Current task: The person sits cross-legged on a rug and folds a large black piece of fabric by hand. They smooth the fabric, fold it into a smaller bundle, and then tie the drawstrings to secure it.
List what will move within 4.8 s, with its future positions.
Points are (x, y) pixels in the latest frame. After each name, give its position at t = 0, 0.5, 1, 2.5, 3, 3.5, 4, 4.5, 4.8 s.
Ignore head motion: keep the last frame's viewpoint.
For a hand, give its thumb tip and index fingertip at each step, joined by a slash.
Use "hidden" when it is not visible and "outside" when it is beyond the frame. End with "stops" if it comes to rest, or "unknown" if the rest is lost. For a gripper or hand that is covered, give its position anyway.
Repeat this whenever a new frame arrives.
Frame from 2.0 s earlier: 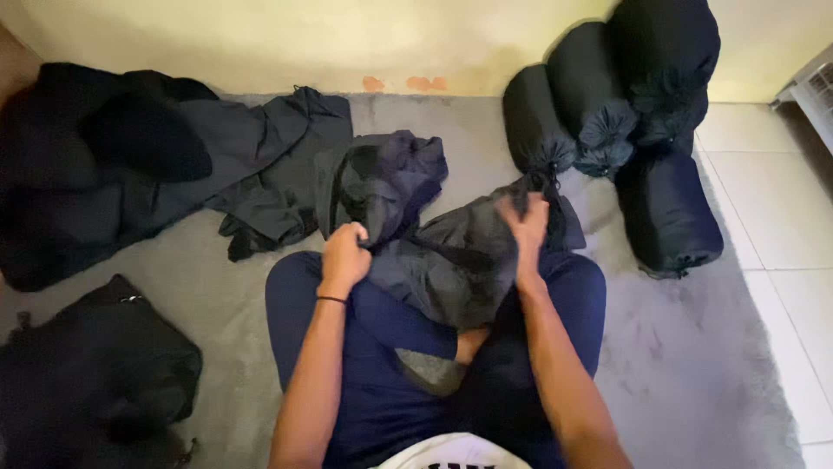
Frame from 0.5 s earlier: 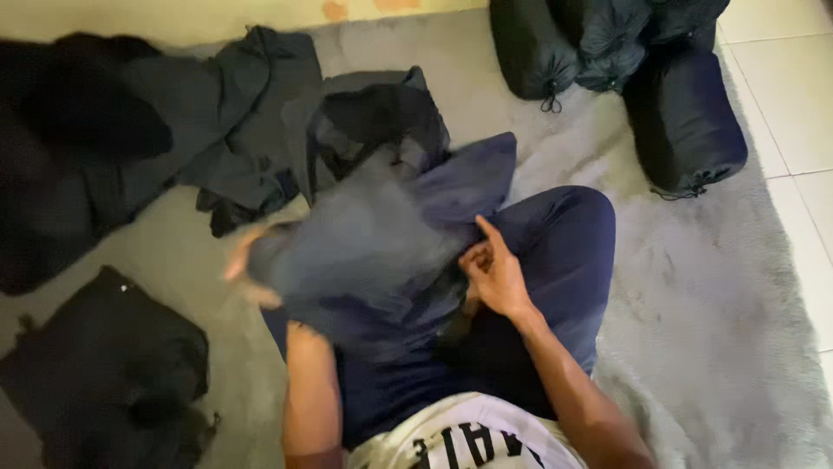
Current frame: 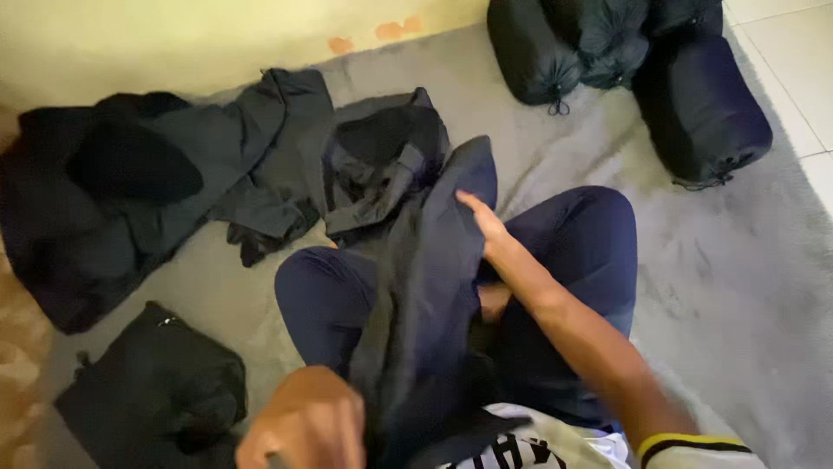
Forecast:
large black fabric cover: (410, 248) (376, 236) (386, 246) (376, 256) (429, 250) (467, 239) (533, 106) (496, 106) (479, 108)
left hand: outside/(295, 456) (296, 252)/(329, 233) (293, 249)/(322, 221) (193, 177)/(209, 184) (473, 218)/(473, 207) (462, 209)/(457, 216) outside (397, 150)/(398, 138) (445, 191)/(447, 187)
right hand: (453, 192)/(438, 200) (375, 326)/(360, 268) (415, 302)/(413, 280) (485, 276)/(473, 256) (487, 308)/(468, 284) unknown

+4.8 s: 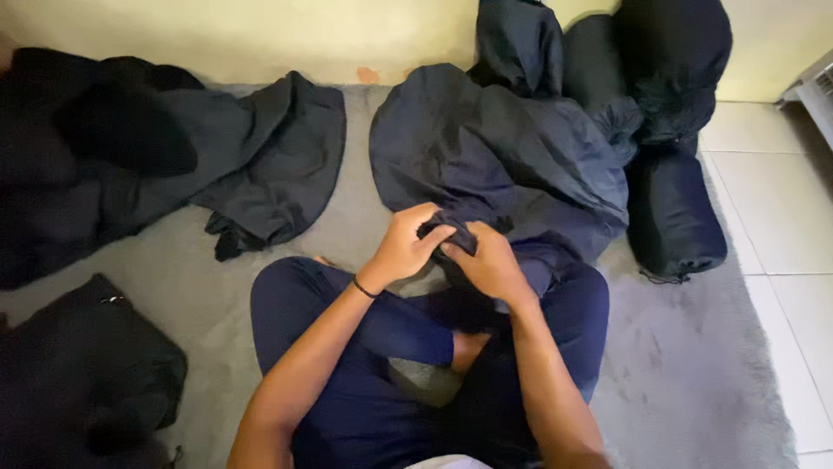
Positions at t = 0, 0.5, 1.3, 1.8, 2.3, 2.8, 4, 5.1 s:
large black fabric cover: (501, 163) (478, 167) (484, 162) (486, 171) (492, 178) (492, 180) (485, 177) (479, 179)
left hand: (454, 229)/(455, 226) (319, 180)/(321, 175) (447, 232)/(408, 201) (428, 227)/(423, 226) (415, 247)/(418, 233) (411, 240)/(404, 219) (437, 271)/(434, 253) (390, 222)/(391, 231)
right hand: (446, 249)/(456, 244) (675, 216)/(682, 209) (524, 216)/(538, 211) (439, 252)/(443, 238) (434, 279)/(427, 269) (446, 254)/(456, 230) (447, 255)/(444, 266) (468, 239)/(468, 244)

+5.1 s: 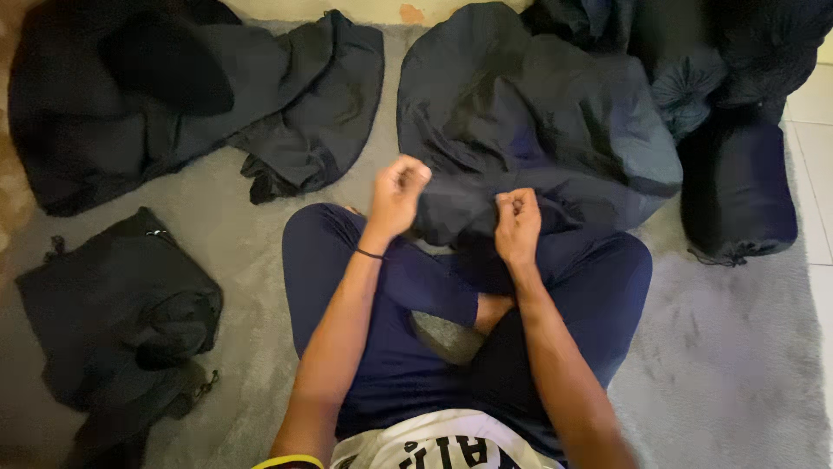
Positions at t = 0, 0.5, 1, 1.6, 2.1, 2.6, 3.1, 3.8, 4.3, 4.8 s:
large black fabric cover: (527, 130) (510, 123) (490, 129) (501, 136) (498, 132) (500, 136) (498, 133) (497, 137) (497, 130) (506, 84)
left hand: (426, 173)/(427, 182) (278, 147)/(288, 155) (209, 183)/(220, 174) (421, 181)/(423, 190) (469, 227)/(451, 232) (460, 205)/(437, 231) (443, 199)/(426, 222) (468, 242)/(468, 233) (465, 286)/(481, 272) (462, 209)/(469, 213)
right hand: (507, 197)/(506, 203) (578, 188)/(579, 191) (707, 214)/(694, 216) (495, 210)/(472, 232) (470, 225)/(464, 227) (448, 234)/(443, 248) (446, 240)/(457, 261) (496, 203)/(479, 210) (565, 160)/(560, 157) outside

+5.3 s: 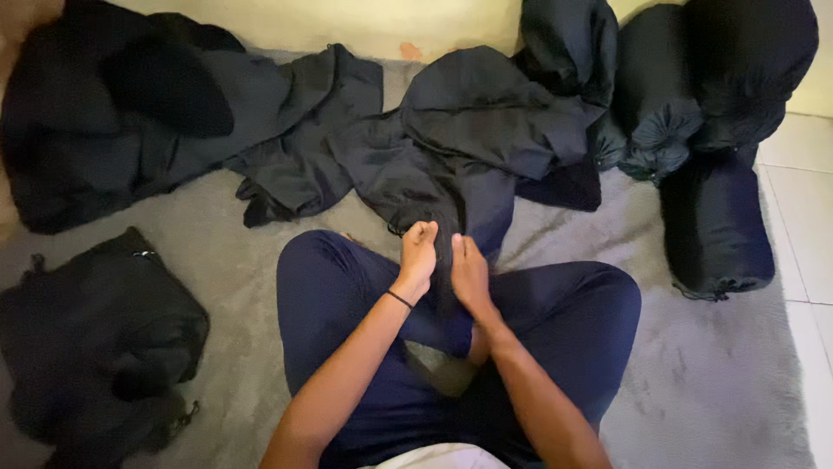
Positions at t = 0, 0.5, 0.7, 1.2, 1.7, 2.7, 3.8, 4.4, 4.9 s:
large black fabric cover: (482, 143) (479, 141) (482, 139) (480, 141) (477, 139) (481, 142) (471, 153) (486, 157) (479, 161)
left hand: (433, 223)/(435, 239) (438, 213)/(433, 225) (455, 223)/(458, 239) (438, 223)/(443, 235) (441, 226)/(442, 242) (456, 235)/(455, 247) (440, 211)/(437, 209) (446, 221)/(451, 231) (443, 220)/(458, 224)
right hand: (457, 236)/(452, 251) (489, 230)/(484, 254) (492, 227)/(489, 248) (478, 227)/(472, 240) (481, 233)/(484, 248) (487, 231)/(482, 236) (491, 236)/(492, 251) (525, 227)/(513, 241) (500, 234)/(496, 246)

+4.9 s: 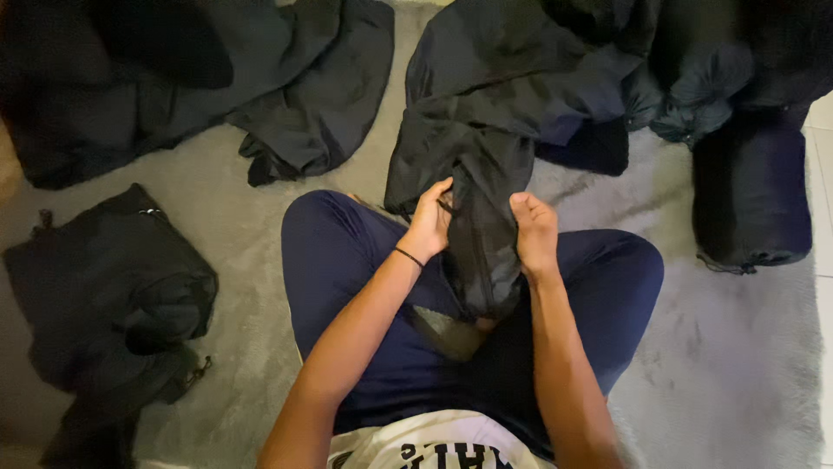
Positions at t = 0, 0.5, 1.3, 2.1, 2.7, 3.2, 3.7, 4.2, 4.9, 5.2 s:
left hand: (456, 180)/(472, 184) (469, 209)/(439, 170) (435, 120)/(391, 111) (446, 162)/(453, 183) (472, 191)/(461, 201) (470, 177)/(470, 180) (468, 187)/(466, 183) (462, 175)/(467, 186) (468, 186)/(461, 182) (455, 173)/(458, 178)
right hand: (517, 196)/(512, 209) (537, 184)/(537, 179) (499, 205)/(497, 224) (508, 191)/(507, 213) (498, 191)/(495, 199) (524, 183)/(525, 190) (494, 194)/(488, 215) (513, 200)/(527, 211) (516, 189)/(510, 192) (517, 207)/(510, 203)

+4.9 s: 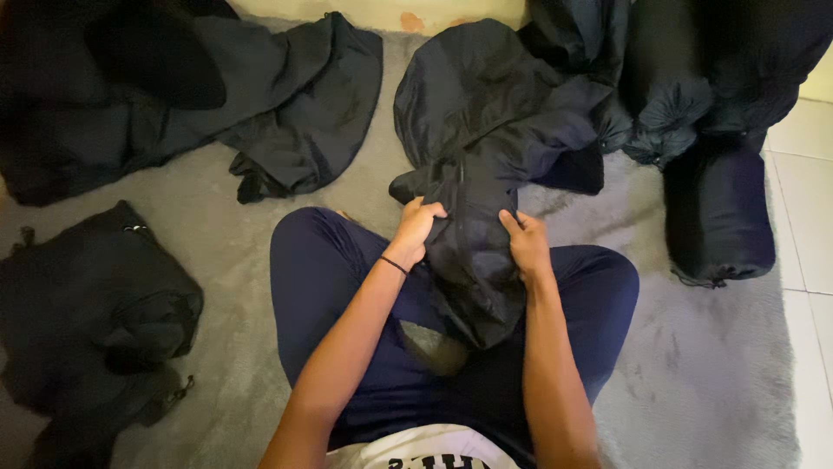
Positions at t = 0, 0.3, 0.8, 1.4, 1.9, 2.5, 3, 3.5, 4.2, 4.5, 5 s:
left hand: (455, 206)/(448, 202) (443, 193)/(445, 198) (446, 219)/(448, 212) (451, 199)/(434, 195) (457, 221)/(456, 205) (443, 195)/(442, 199) (465, 204)/(471, 198) (453, 200)/(441, 203) (468, 199)/(472, 210) (464, 201)/(457, 205) (465, 209)/(464, 220)
right hand: (500, 208)/(495, 211) (502, 226)/(495, 222) (498, 209)/(491, 218) (505, 216)/(499, 214) (507, 210)/(508, 215) (497, 222)/(494, 218) (502, 209)/(495, 238) (502, 212)/(502, 219) (498, 217)/(502, 243) (506, 211)/(498, 233) (494, 214)/(492, 212)

